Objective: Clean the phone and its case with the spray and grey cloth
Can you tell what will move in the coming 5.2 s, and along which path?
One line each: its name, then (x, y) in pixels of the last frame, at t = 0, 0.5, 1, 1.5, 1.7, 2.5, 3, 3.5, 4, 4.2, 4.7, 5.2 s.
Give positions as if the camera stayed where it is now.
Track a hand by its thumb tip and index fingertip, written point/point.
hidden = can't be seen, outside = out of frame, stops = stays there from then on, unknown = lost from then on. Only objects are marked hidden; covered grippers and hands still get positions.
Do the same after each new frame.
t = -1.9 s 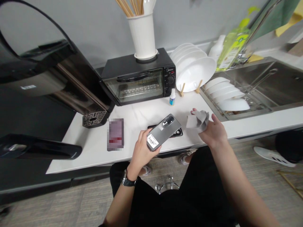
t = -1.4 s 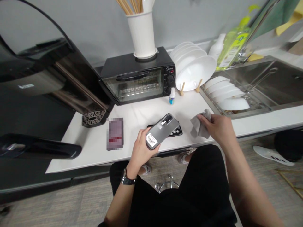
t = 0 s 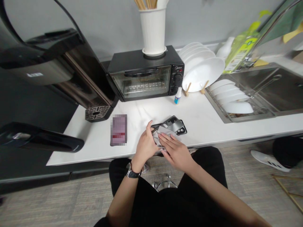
grey cleaning cloth: (164, 135) (172, 128) (163, 129) (171, 134) (175, 128) (157, 130) (171, 135) (164, 126) (159, 138) (167, 136) (169, 123) (158, 127)
left hand: (157, 141)/(152, 121) (163, 143)/(155, 121) (157, 138)/(153, 121) (162, 141)/(160, 126) (163, 142)/(161, 127) (156, 139)/(154, 124) (163, 141)/(160, 126) (161, 140)/(156, 122) (155, 138)/(152, 121) (160, 141)/(159, 126) (163, 141)/(161, 126) (156, 138)/(153, 123)
right hand: (162, 151)/(156, 138) (176, 131)/(174, 121) (154, 141)/(151, 130) (174, 141)/(170, 128) (175, 136)/(174, 124) (153, 143)/(152, 131) (174, 138)/(172, 126) (161, 130)/(162, 121) (160, 149)/(154, 137) (169, 145)/(164, 133) (169, 128)/(171, 117) (153, 139)/(152, 127)

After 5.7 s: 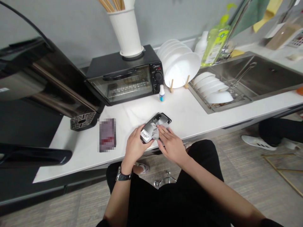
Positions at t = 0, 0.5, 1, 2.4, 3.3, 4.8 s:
grey cleaning cloth: (157, 132) (157, 120) (144, 132) (144, 129) (158, 122) (158, 122)
left hand: (151, 139)/(146, 126) (152, 140)/(147, 125) (145, 137)/(138, 124) (144, 137)/(139, 123) (152, 141)/(141, 122) (152, 139)/(146, 125)
right hand: (158, 141)/(155, 130) (157, 125)/(159, 115) (141, 147)/(139, 133) (141, 140)/(138, 129) (161, 125)/(160, 115) (160, 124)/(160, 115)

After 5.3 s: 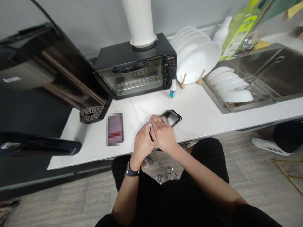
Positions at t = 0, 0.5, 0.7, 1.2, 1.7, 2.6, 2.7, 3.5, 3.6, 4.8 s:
grey smartphone with white label: (166, 122) (163, 123) (162, 124) (160, 125) (163, 121) (161, 126) (160, 125) (157, 124) (156, 123) (161, 121)
grey cleaning cloth: (152, 123) (155, 133) (164, 131) (167, 120) (150, 122) (169, 119) (168, 115) (180, 121) (180, 123) (184, 121)
left hand: (154, 132)/(153, 125) (155, 135)/(148, 118) (159, 138)/(148, 118) (161, 137)/(150, 118) (154, 133)/(148, 118) (161, 136)/(156, 121) (161, 136)/(156, 120) (157, 135)/(150, 120) (156, 135)/(148, 121) (178, 125)/(178, 122)
right hand: (153, 127)/(152, 118) (158, 145)/(154, 135) (166, 140)/(162, 130) (169, 124)/(169, 114) (151, 128)/(149, 120) (168, 127)/(169, 115) (168, 122)/(170, 111) (187, 115)/(177, 118) (185, 120)/(181, 120) (180, 123)/(181, 123)

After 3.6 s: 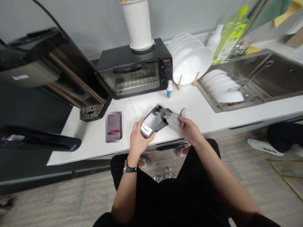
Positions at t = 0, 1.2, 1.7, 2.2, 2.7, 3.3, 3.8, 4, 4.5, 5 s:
grey smartphone with white label: (153, 120) (157, 119) (157, 119) (157, 119) (157, 119) (157, 119) (157, 119) (156, 120) (158, 117) (164, 117)
grey cleaning cloth: (175, 120) (179, 119) (179, 118) (178, 119) (177, 119) (177, 119) (178, 119) (180, 116) (183, 110) (150, 127)
left hand: (153, 132)/(146, 118) (173, 122)/(173, 119) (172, 120)/(173, 120) (167, 118)/(168, 119) (129, 106)/(129, 107) (126, 106)/(128, 106) (124, 104)/(123, 104) (148, 124)/(141, 115) (153, 127)/(149, 121) (152, 132)/(152, 137)

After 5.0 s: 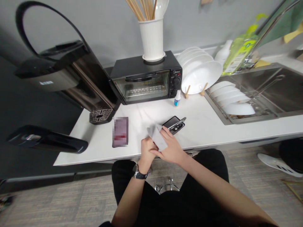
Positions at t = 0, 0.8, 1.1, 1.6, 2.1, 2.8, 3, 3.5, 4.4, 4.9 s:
grey smartphone with white label: (172, 126) (172, 127) (172, 127) (167, 129) (170, 125) (167, 130) (168, 129) (170, 125) (168, 128) (167, 129)
grey cleaning cloth: (157, 136) (157, 137) (158, 136) (181, 119) (145, 141) (170, 125) (174, 121) (151, 138) (147, 138) (174, 121)
left hand: (158, 140)/(158, 146) (157, 140)/(159, 144) (157, 140)/(159, 143) (162, 135)/(161, 134) (158, 140)/(157, 138) (162, 136)/(161, 134) (162, 135)/(161, 135) (154, 141)/(156, 142) unknown
right hand: (151, 149)/(152, 138) (150, 148)/(150, 131) (153, 147)/(152, 132) (168, 125)/(174, 113) (147, 152)/(145, 135) (173, 125)/(172, 125) (178, 119)/(177, 121) (152, 146)/(149, 134) (151, 145)/(145, 134) (178, 118)/(177, 121)

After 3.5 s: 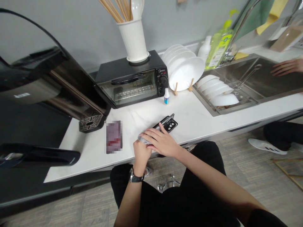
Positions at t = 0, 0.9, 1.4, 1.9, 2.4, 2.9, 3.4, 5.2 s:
grey smartphone with white label: (162, 124) (160, 126) (159, 128) (161, 123) (158, 129) (163, 122) (158, 129) hidden
grey cleaning cloth: (143, 139) (140, 139) (165, 119) (139, 139) (164, 119) (144, 134) (161, 123) (142, 137)
right hand: (146, 147)/(141, 135) (144, 145)/(138, 136) (169, 115)/(169, 118) (145, 146)/(136, 137) (167, 116)/(168, 120) (147, 137)/(141, 130) (163, 121)/(164, 123) (148, 141)/(140, 133)

